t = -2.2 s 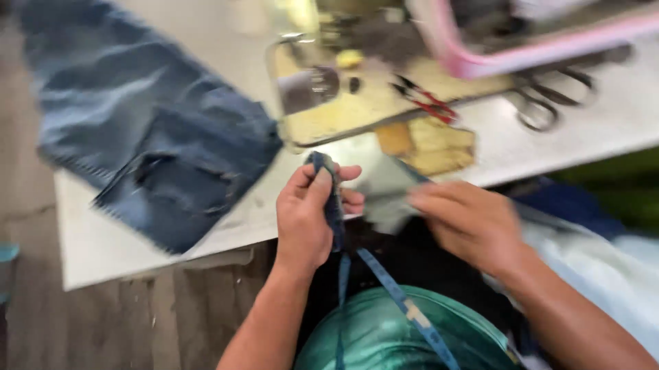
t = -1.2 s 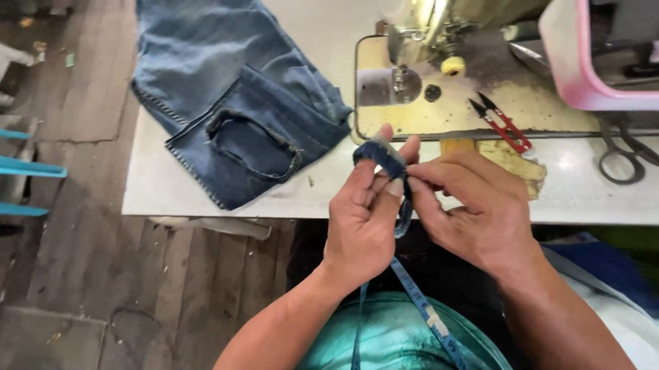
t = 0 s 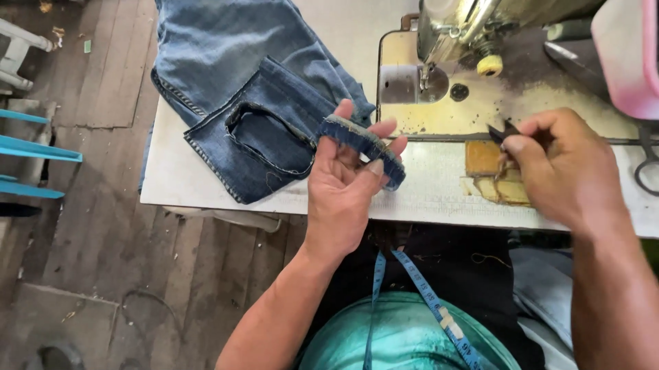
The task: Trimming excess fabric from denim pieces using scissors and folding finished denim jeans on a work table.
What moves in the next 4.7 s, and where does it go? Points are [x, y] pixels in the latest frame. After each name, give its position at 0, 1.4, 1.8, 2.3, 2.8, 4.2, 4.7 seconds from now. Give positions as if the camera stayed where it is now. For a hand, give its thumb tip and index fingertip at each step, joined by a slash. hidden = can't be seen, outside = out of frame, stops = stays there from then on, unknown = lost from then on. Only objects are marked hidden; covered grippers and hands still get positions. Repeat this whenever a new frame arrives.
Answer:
narrow denim hem loop: [362, 147] [387, 156] [393, 162] [396, 156] [407, 168] [412, 161] [405, 156]
red thread snips with black blades: [510, 140] [469, 177] [490, 168] [464, 178] [506, 137] [487, 167] [480, 168]
left hand: [383, 162]/[350, 108] [398, 167]/[391, 166] [409, 170]/[402, 170] [410, 172]/[413, 177] [417, 188]/[416, 198] [400, 171]/[400, 162] [386, 150]/[392, 136]
right hand: [515, 139]/[518, 143] [438, 175]/[437, 167] [455, 152]/[456, 162] [425, 179]/[427, 173] [470, 130]/[469, 169] [441, 171]/[452, 142] [442, 173]/[454, 154]

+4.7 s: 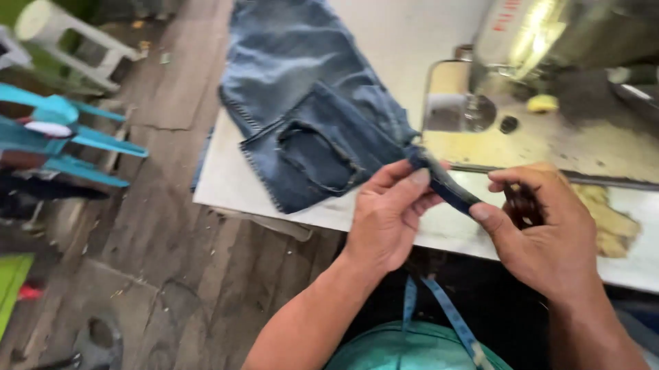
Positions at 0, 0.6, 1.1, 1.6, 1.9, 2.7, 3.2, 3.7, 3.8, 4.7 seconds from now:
narrow denim hem loop: [443, 183] [455, 200] [451, 192] [457, 192] [456, 186] [450, 187] [446, 182] [458, 196] [458, 193] [469, 197]
red thread snips with black blades: [521, 203] [531, 204] [515, 226] [533, 225] [515, 228] [521, 215] [513, 223] [574, 209] [633, 188] [579, 215]
left hand: [423, 175]/[431, 162] [445, 199]/[441, 195] [465, 206]/[462, 200] [460, 205]/[450, 201] [462, 212]/[450, 189] [436, 186]/[449, 176] [454, 195]/[447, 189] [447, 197]/[437, 198] [438, 192]/[435, 193] [454, 197]/[461, 202]
right hand: [479, 204]/[494, 186] [491, 184]/[488, 194] [485, 199]/[483, 195] [493, 207]/[493, 199] [482, 201]/[480, 200] [477, 218]/[489, 211] [479, 198]/[478, 189] [537, 174]/[546, 206] [595, 175]/[580, 186] [532, 187]/[531, 200]

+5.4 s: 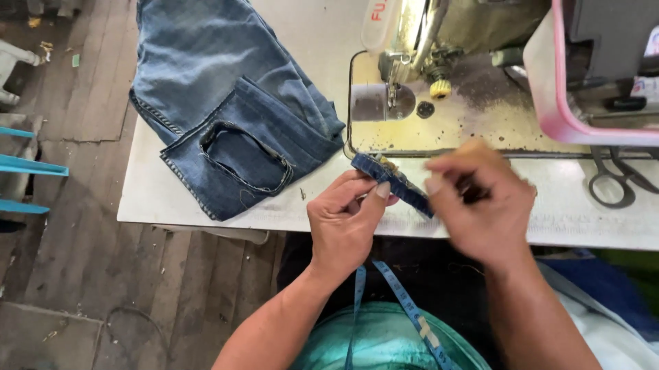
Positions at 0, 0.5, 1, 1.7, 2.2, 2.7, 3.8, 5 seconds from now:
narrow denim hem loop: [393, 184] [381, 183] [400, 193] [389, 179] [390, 190] [393, 188] [396, 179] [407, 202]
red thread snips with black blades: [470, 189] [443, 193] [482, 191] [444, 192] [439, 197] [453, 203] [437, 206] [473, 184]
left hand: [389, 189]/[393, 187] [392, 200]/[392, 200] [399, 204]/[398, 209] [397, 205]/[396, 204] [369, 181]/[377, 170] [386, 187]/[381, 168] [394, 202]/[389, 171] [382, 185]/[383, 178]
right hand: [431, 173]/[432, 172] [417, 176]/[415, 185] [438, 191]/[450, 187] [405, 206]/[407, 176] [402, 195]/[406, 200] [415, 185]/[414, 180] [427, 192]/[421, 195] [432, 179]/[430, 183]

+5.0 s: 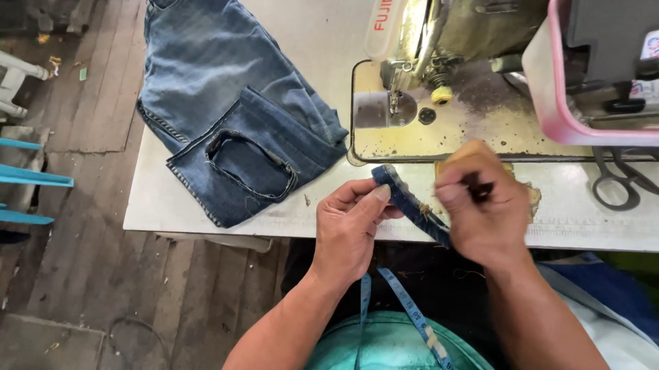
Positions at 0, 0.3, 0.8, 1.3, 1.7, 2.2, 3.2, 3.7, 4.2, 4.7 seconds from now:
narrow denim hem loop: [412, 207] [399, 183] [371, 164] [385, 168] [388, 171] [397, 178] [409, 177] [403, 193] [401, 197] [399, 182]
red thread snips with black blades: [478, 188] [444, 193] [461, 192] [441, 203] [458, 196] [470, 185] [512, 195] [479, 213] [541, 188] [456, 202]
left hand: [386, 190]/[388, 183] [387, 190]/[393, 174] [367, 171]/[378, 157] [399, 199]/[399, 180] [399, 199]/[390, 165] [399, 208]/[391, 173] [406, 207]/[411, 176] [410, 203]/[402, 156] [409, 216]/[401, 160] [402, 205]/[398, 138]
right hand: [437, 184]/[435, 188] [397, 205]/[408, 169] [413, 193]/[424, 168] [415, 181]/[416, 182] [417, 182]/[415, 177] [438, 167]/[431, 174] [469, 200]/[467, 202] [450, 209]/[449, 214] [509, 199]/[506, 203] [412, 215]/[423, 189]

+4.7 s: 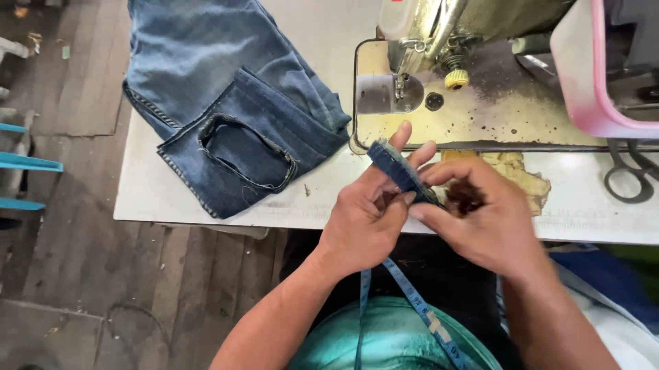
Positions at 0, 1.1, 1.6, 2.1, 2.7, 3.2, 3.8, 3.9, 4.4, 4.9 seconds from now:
narrow denim hem loop: [405, 175] [382, 170] [388, 173] [396, 170] [448, 193] [411, 193] [413, 215] [400, 221] [395, 196] [387, 203]
red thread snips with black blades: [464, 196] [495, 144] [452, 185] [473, 182] [526, 159] [494, 163] [448, 162] [459, 157] [454, 210] [475, 170]
left hand: [407, 199]/[405, 128] [386, 181]/[373, 118] [394, 183]/[381, 123] [378, 186]/[386, 168] [402, 209]/[406, 213] [334, 209]/[342, 222] [406, 214]/[420, 210] [395, 204]/[412, 196] [387, 193]/[385, 176] [381, 189]/[380, 178]
right hand: [417, 209]/[430, 182] [454, 131]/[455, 142] [425, 162]/[428, 170] [431, 174]/[431, 166] [522, 159]/[493, 193] [496, 174]/[487, 187] [431, 158]/[412, 173] [439, 149]/[416, 151] [403, 193]/[411, 178] [435, 162]/[434, 184]

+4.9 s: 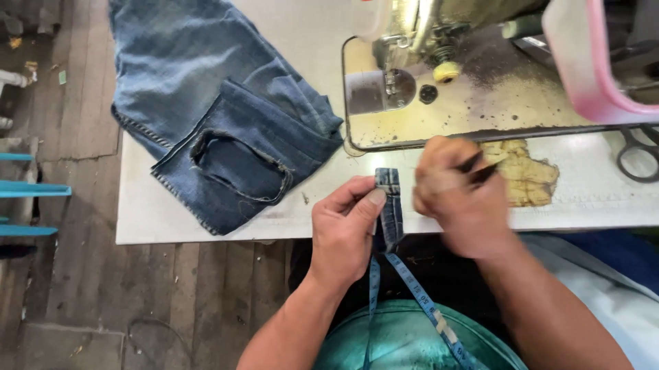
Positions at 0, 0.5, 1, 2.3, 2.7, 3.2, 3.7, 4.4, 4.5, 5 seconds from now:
narrow denim hem loop: [388, 208] [381, 197] [376, 198] [370, 182] [361, 178] [350, 183] [362, 182] [362, 187] [364, 183] [356, 183]
red thread snips with black blades: [476, 171] [454, 208] [471, 177] [509, 161] [447, 189] [432, 195] [452, 192] [484, 186] [467, 194] [465, 180]
left hand: [380, 195]/[379, 183] [362, 181]/[354, 163] [351, 173]/[348, 159] [355, 171]/[361, 155] [337, 163]/[346, 143] [333, 161]/[356, 133] [375, 184]/[375, 138] [349, 176]/[357, 133] [348, 173]/[357, 131] [335, 170]/[347, 130]
right hand: [433, 166]/[434, 188] [399, 201]/[406, 189] [436, 166]/[418, 177] [483, 144]/[469, 171] [393, 212]/[404, 166] [387, 217]/[393, 193] [392, 184]/[392, 191] [440, 183]/[446, 193] [432, 192]/[424, 185] [417, 168]/[423, 182]

